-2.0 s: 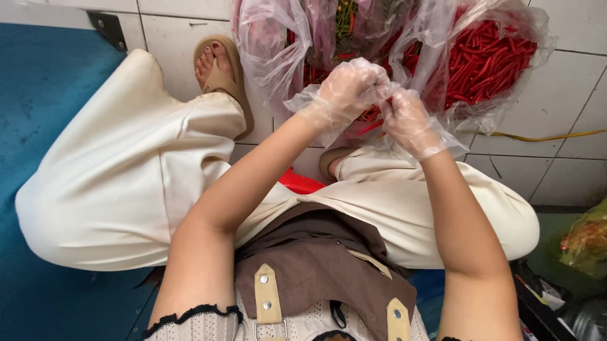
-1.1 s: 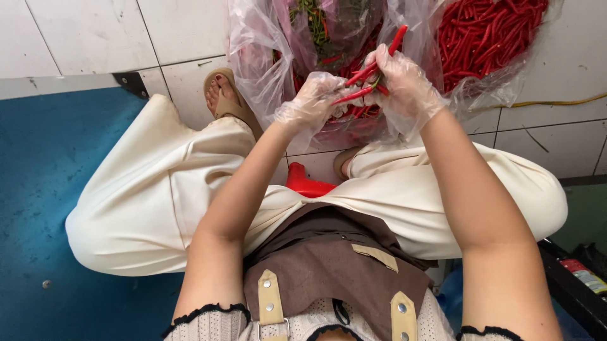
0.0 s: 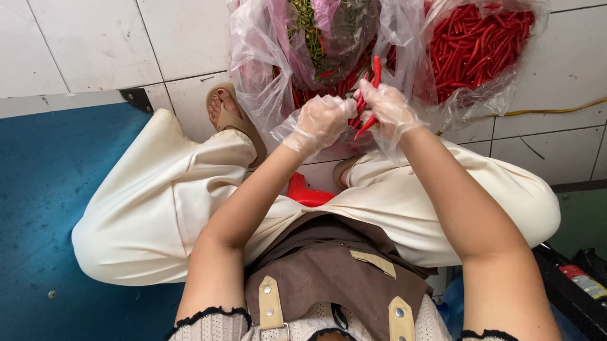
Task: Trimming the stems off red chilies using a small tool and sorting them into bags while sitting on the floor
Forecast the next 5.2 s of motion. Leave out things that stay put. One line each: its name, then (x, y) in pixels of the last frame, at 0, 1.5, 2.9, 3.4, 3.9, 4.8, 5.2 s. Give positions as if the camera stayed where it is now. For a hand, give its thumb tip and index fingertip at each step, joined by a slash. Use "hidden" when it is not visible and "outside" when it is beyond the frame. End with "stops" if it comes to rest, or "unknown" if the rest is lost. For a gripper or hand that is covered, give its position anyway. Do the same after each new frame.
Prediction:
bunch of red chilies: (370, 97) (389, 76) (378, 75) (378, 71) (373, 77) (367, 77) (358, 102)
left hand: (343, 114)/(350, 109) (383, 116)/(381, 109) (338, 80)/(337, 64) (371, 108)/(358, 113) (338, 89)/(341, 89) (340, 105)/(343, 106) (347, 90)/(348, 88)
right hand: (356, 80)/(357, 94) (371, 71)/(361, 77) (391, 59)/(381, 61) (385, 65)/(373, 67) (376, 67)/(369, 70) (358, 86)/(356, 97) (349, 105)/(346, 109)

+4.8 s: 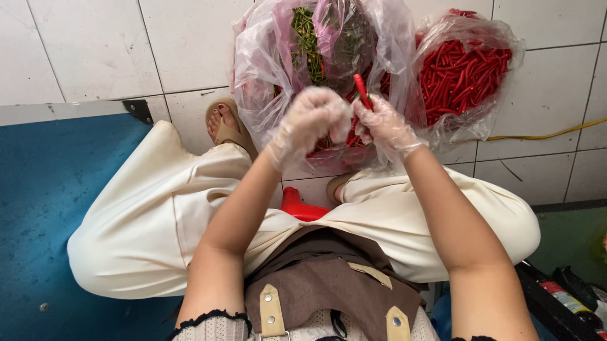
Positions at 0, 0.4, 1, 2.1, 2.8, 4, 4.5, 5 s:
bunch of red chilies: (362, 95) (354, 118) (353, 112) (388, 96) hidden (357, 108) (360, 108) (363, 106)
left hand: (339, 119)/(342, 120) (345, 106)/(346, 104) (358, 126)/(356, 132) (383, 121)/(380, 113) (356, 129)/(349, 120) (335, 117)/(335, 116) (341, 124)/(331, 119) (346, 121)/(347, 123)
right hand: (354, 102)/(352, 113) (345, 120)/(342, 124) (345, 117)/(354, 105) (436, 61)/(388, 77) (365, 83)/(329, 104) (340, 116)/(343, 109) (342, 121)/(347, 116) (350, 110)/(350, 105)

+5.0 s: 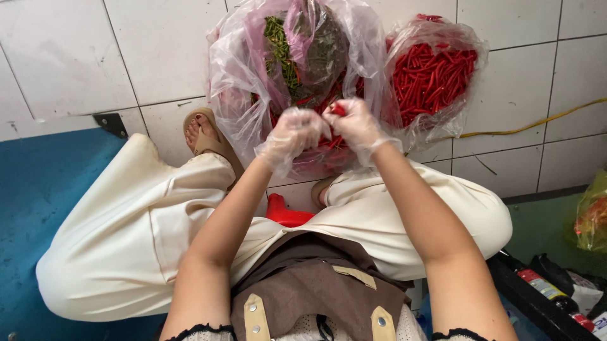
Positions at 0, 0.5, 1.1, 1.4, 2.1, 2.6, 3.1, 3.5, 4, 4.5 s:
bunch of red chilies: (337, 111) (331, 122) hidden hidden hidden hidden hidden hidden hidden hidden
bunch of red chilies: hidden hidden hidden hidden (354, 121) (341, 125) (354, 118) (336, 145) (334, 140) (357, 112)
left hand: (319, 126)/(320, 128) (316, 119)/(314, 122) (289, 77)/(293, 80) (311, 145)/(320, 137) (314, 119)/(312, 124) (314, 100)/(305, 71) (328, 128)/(325, 126) (325, 139)/(317, 143) (332, 139)/(340, 134) (309, 124)/(310, 111)
right hand: (325, 115)/(325, 110) (316, 125)/(317, 118) (415, 79)/(427, 59) (344, 136)/(335, 132) (340, 123)/(342, 129) (341, 116)/(336, 124) (342, 109)/(333, 110) (326, 137)/(321, 134) (322, 141)/(313, 126) (358, 96)/(350, 101)

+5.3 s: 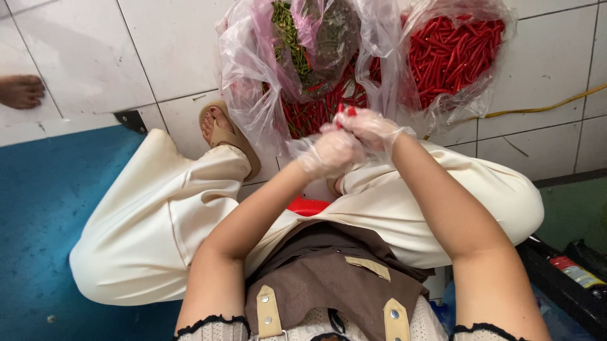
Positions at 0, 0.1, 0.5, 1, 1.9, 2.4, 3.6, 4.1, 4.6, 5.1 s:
bunch of red chilies: (346, 113) (360, 109) hidden hidden hidden hidden hidden hidden hidden hidden
bunch of red chilies: hidden hidden hidden hidden (363, 102) (368, 85) (370, 76) (381, 69) (383, 71) (447, 59)
left hand: (348, 144)/(352, 144) (360, 156)/(362, 157) (319, 120)/(321, 120) (318, 130)/(320, 132) (338, 93)/(340, 94) (333, 115)/(335, 119) (345, 89)/(344, 92) (344, 98)/(345, 94) (354, 114)/(358, 110) (307, 69)/(306, 54)
right hand: (337, 112)/(335, 117) (356, 97)/(353, 104) (447, 36)/(438, 53) (346, 141)/(350, 137) (354, 111)/(355, 118) (366, 92)/(370, 102) (374, 65)/(366, 68) (388, 57)/(376, 61) (390, 58)/(378, 62) (457, 39)/(452, 42)

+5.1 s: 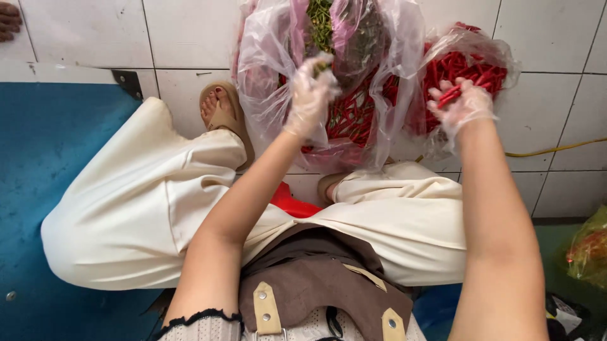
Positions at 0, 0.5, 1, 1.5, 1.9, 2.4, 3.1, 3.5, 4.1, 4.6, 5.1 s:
bunch of red chilies: hidden hidden hidden (370, 102) (357, 97) (357, 97) (372, 105) (372, 121) (356, 119) (382, 115) (368, 113)
left hand: (332, 73)/(334, 58) (317, 38)/(318, 29) (312, 51)/(320, 48) (348, 106)/(355, 105) (360, 97)/(362, 102) (348, 107)/(349, 97) (351, 119)/(350, 123) (354, 114)/(352, 108) (357, 120)/(358, 120) (343, 101)/(344, 91) (346, 86)/(347, 86)
right hand: (465, 78)/(460, 79) (350, 112)/(344, 111) (315, 140)/(320, 135) (365, 115)/(366, 109) (353, 117)/(349, 114) (358, 101)/(356, 96) (373, 87)/(368, 101) (370, 98)/(366, 118) (349, 130)/(351, 134) (375, 97)/(373, 110) (362, 103)/(357, 95)

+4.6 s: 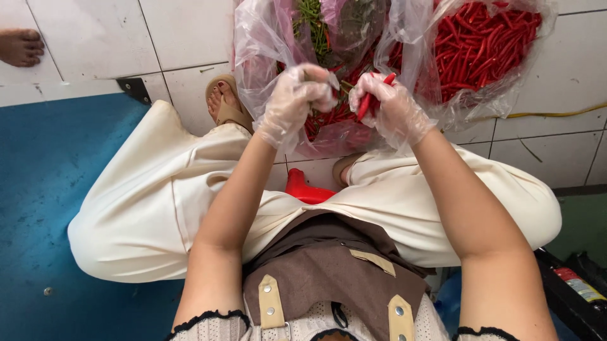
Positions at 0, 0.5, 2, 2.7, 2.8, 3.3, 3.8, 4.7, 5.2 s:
bunch of red chilies: (373, 97) (360, 96) (354, 102) (374, 88) (373, 89) (371, 92) hidden hidden hidden
left hand: (328, 87)/(328, 76) (328, 72)/(330, 71) (335, 95)/(334, 111) (360, 109)/(362, 104) (358, 110)/(361, 105) (365, 115)/(363, 121) (331, 116)/(334, 107) (317, 116)/(323, 111) (324, 67)/(326, 76)
right hand: (363, 78)/(361, 92) (351, 86)/(347, 79) (342, 107)/(339, 102) (376, 72)/(364, 69) (371, 73)/(357, 67) (364, 70)/(358, 84) (492, 32)/(472, 45) (340, 121)/(340, 117) (370, 57)/(369, 61)

